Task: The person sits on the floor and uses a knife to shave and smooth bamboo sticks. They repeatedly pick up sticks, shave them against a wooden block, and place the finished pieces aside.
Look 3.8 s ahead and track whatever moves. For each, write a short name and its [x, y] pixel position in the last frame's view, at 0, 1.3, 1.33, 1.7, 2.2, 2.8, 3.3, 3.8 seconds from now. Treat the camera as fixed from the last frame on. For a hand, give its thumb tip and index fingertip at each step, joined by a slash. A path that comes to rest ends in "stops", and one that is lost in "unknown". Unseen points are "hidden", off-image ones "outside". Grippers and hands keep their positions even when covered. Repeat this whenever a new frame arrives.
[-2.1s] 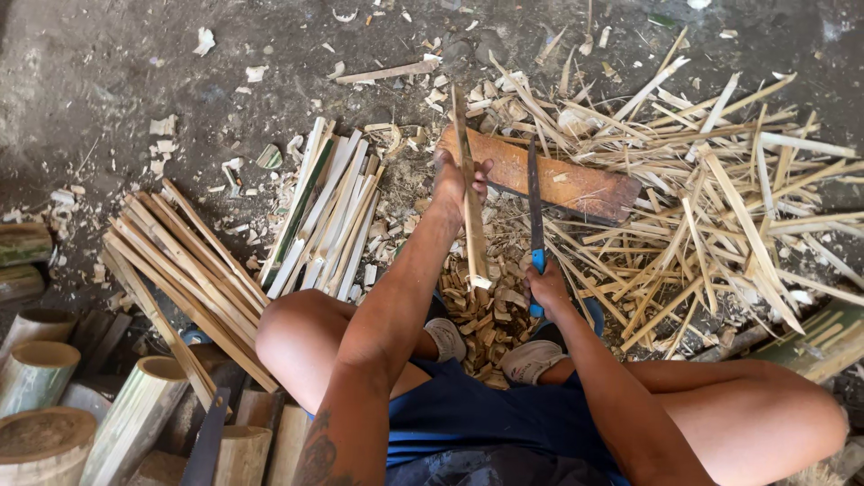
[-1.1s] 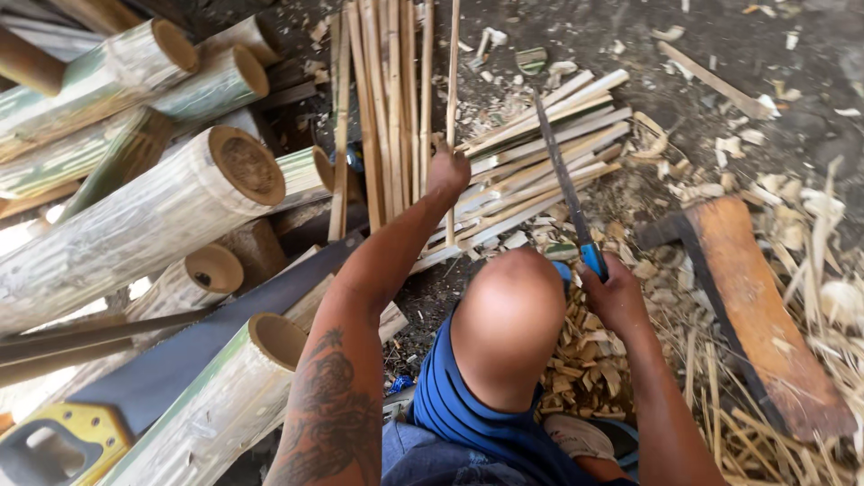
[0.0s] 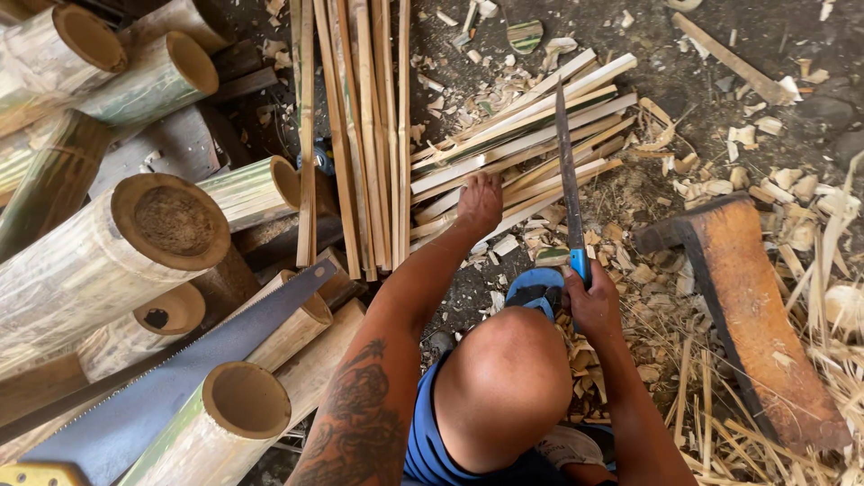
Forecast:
long knife with blue handle: [571, 203] outside outside outside outside outside [835, 306] [809, 301]
bamboo stick with green skin: [520, 209] outside outside outside outside outside outside outside
left hand: [496, 204]/[494, 185] outside outside outside outside outside outside outside
right hand: [567, 269]/[570, 274] [785, 400]/[813, 389] [791, 403]/[818, 391] outside [863, 407]/outside [821, 381]/[846, 377] [769, 343]/[781, 346] [744, 346]/[764, 346]

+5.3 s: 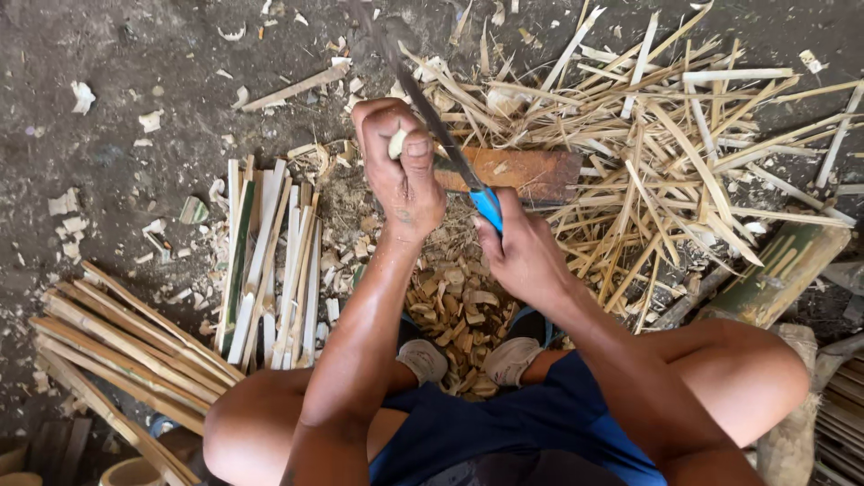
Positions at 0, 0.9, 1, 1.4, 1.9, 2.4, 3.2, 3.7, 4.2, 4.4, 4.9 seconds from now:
long knife with blue handle: [445, 142] [475, 180] [500, 177] [492, 169] [465, 161] [481, 176] [466, 176] [492, 195] [482, 207] [501, 195] [504, 197]
bamboo stick with green skin: [425, 153] [414, 164] [410, 162] [413, 158] [441, 137] [438, 136] [438, 151] [487, 273] [507, 309] [504, 301] [453, 203]
left hand: [416, 132]/[414, 122] [362, 141]/[373, 136] [354, 131]/[366, 130] [361, 137]/[384, 126] [417, 133]/[426, 100] [416, 115]/[414, 68] [389, 151]/[409, 103] [449, 182]/[458, 184] [488, 251]/[481, 263] [494, 266]/[500, 277] [459, 201]/[441, 181]
right hand: [484, 214]/[488, 201] [483, 225]/[494, 205] [505, 224]/[519, 212] [507, 243]/[515, 227] [489, 235]/[497, 218] [489, 208]/[494, 206] [484, 227]/[494, 212] [503, 249]/[518, 235] [493, 243]/[495, 244] [515, 238]/[519, 240] [506, 243]/[512, 243]

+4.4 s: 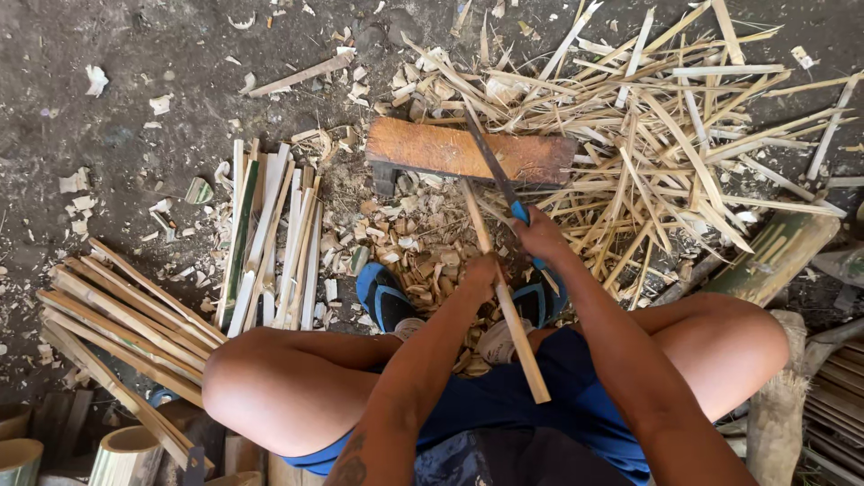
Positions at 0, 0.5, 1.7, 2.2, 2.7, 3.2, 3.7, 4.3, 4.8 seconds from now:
long knife with blue handle: [501, 180] [504, 182] [441, 173] [438, 191] [488, 196] [407, 158] [404, 161] [477, 195] [436, 165]
bamboo stick with green skin: [502, 286] [450, 187] [385, 181] [370, 173] [389, 173] [399, 172] [384, 170] [378, 149] [381, 142]
left hand: [493, 252]/[499, 263] [456, 185]/[439, 165] [365, 169]/[377, 184] [350, 172]/[360, 182] [351, 153]/[349, 135] [364, 159]/[361, 148] [343, 161]/[333, 148] [337, 150]/[348, 122] [352, 128]/[356, 116]
right hand: [513, 223]/[518, 226] [505, 229]/[511, 228] [458, 224]/[464, 208] [457, 239]/[461, 224] [496, 244]/[502, 235] [455, 238]/[461, 213] [451, 240]/[459, 220] [496, 239]/[509, 223] [459, 209]/[465, 198]

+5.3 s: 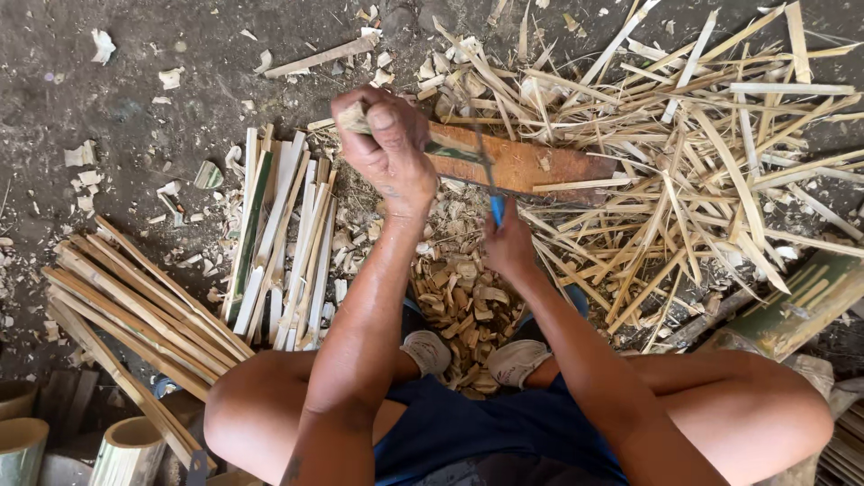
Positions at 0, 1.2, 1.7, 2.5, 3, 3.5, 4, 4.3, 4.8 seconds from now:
long knife with blue handle: [489, 173] [460, 180] [412, 223] [425, 196] [445, 165] [515, 142] [551, 171] [541, 158] [553, 163]
bamboo stick with green skin: [416, 142] hidden [361, 313] hidden hidden hidden hidden hidden hidden
pale bamboo stick with green patches: hidden hidden hidden [339, 246] [312, 110] [547, 151] [558, 184] [563, 167] [477, 138]
right hand: [492, 218]/[502, 207] [489, 236]/[499, 228] [456, 259]/[469, 255] [454, 243]/[465, 247] [463, 234]/[469, 231] [493, 248]/[509, 220] [517, 234]/[537, 217] [519, 232]/[542, 213] [539, 234]/[555, 216]

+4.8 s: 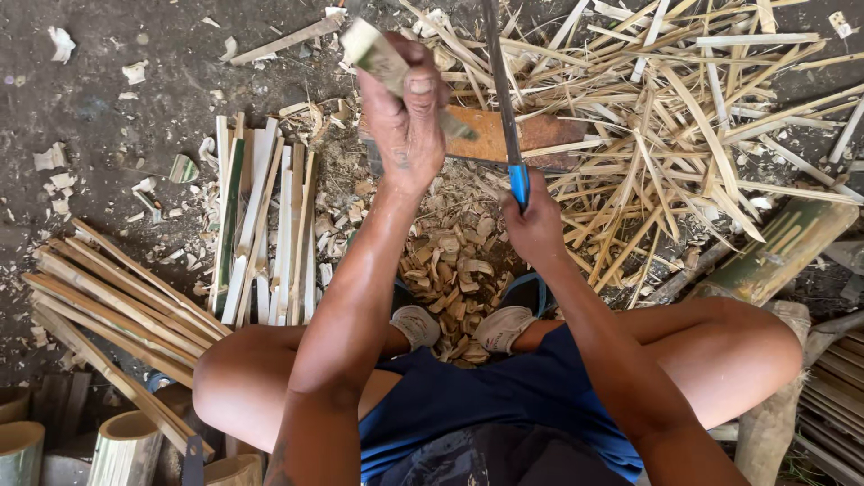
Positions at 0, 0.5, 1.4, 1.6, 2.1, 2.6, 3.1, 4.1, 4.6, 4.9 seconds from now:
long knife with blue handle: [508, 119] [474, 122] [436, 128] [457, 151] [474, 155] [473, 162] [583, 172] [420, 123] [459, 137] [468, 152]
pale bamboo stick with green patches: [408, 84] [410, 123] [418, 154] [423, 134] [418, 151] [401, 152] [402, 128] [400, 150] [403, 149] [405, 140]
left hand: [420, 78]/[420, 54] [375, 108]/[392, 86] [390, 139]/[400, 141] [385, 148]/[395, 145] [370, 155]/[385, 158] [355, 162]/[372, 166] [367, 122]/[381, 97] [368, 145]/[389, 125] [349, 151]/[366, 128] [347, 160]/[369, 137]
right hand: [502, 195]/[516, 175] [503, 216]/[515, 182] [476, 209]/[485, 191] [478, 195]/[490, 167] [484, 201]/[492, 182] [498, 213]/[510, 200] [555, 198]/[567, 198] [468, 197]/[477, 186] [474, 195]/[485, 179] [478, 200]/[491, 182]

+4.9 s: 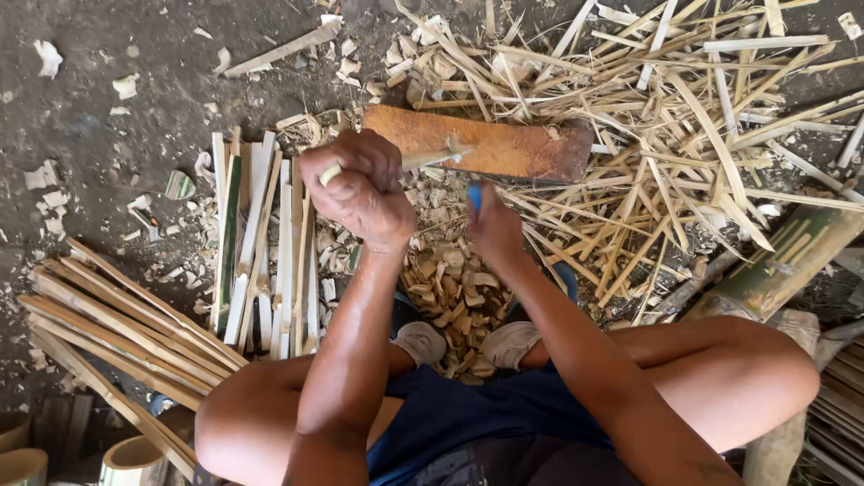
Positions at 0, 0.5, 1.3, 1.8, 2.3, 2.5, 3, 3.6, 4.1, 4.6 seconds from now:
long knife with blue handle: [462, 162] [478, 181] [446, 151] [470, 101] [479, 168] [498, 160] [479, 140] [480, 185] [493, 181] [449, 144]
pale bamboo stick with green patches: [398, 163] [396, 147] [393, 134] [411, 118] [441, 105] [468, 87] [443, 97] [447, 265] [417, 75] [394, 144]
left hand: [343, 187]/[363, 161] [334, 138]/[376, 121] [377, 111]/[376, 82] [389, 81]/[407, 68] [423, 83]/[444, 77] [444, 42]/[476, 32] [420, 49]/[441, 44] [447, 174]/[456, 176] [445, 103]/[449, 90] [349, 137]/[377, 132]
right hand: [475, 209]/[487, 191] [489, 232]/[500, 220] [476, 212]/[483, 202] [482, 187]/[489, 174] [481, 194]/[488, 191] [489, 184]/[496, 175] [489, 188]/[498, 176] [489, 228]/[500, 225] [496, 232]/[503, 228] [476, 222]/[481, 198]

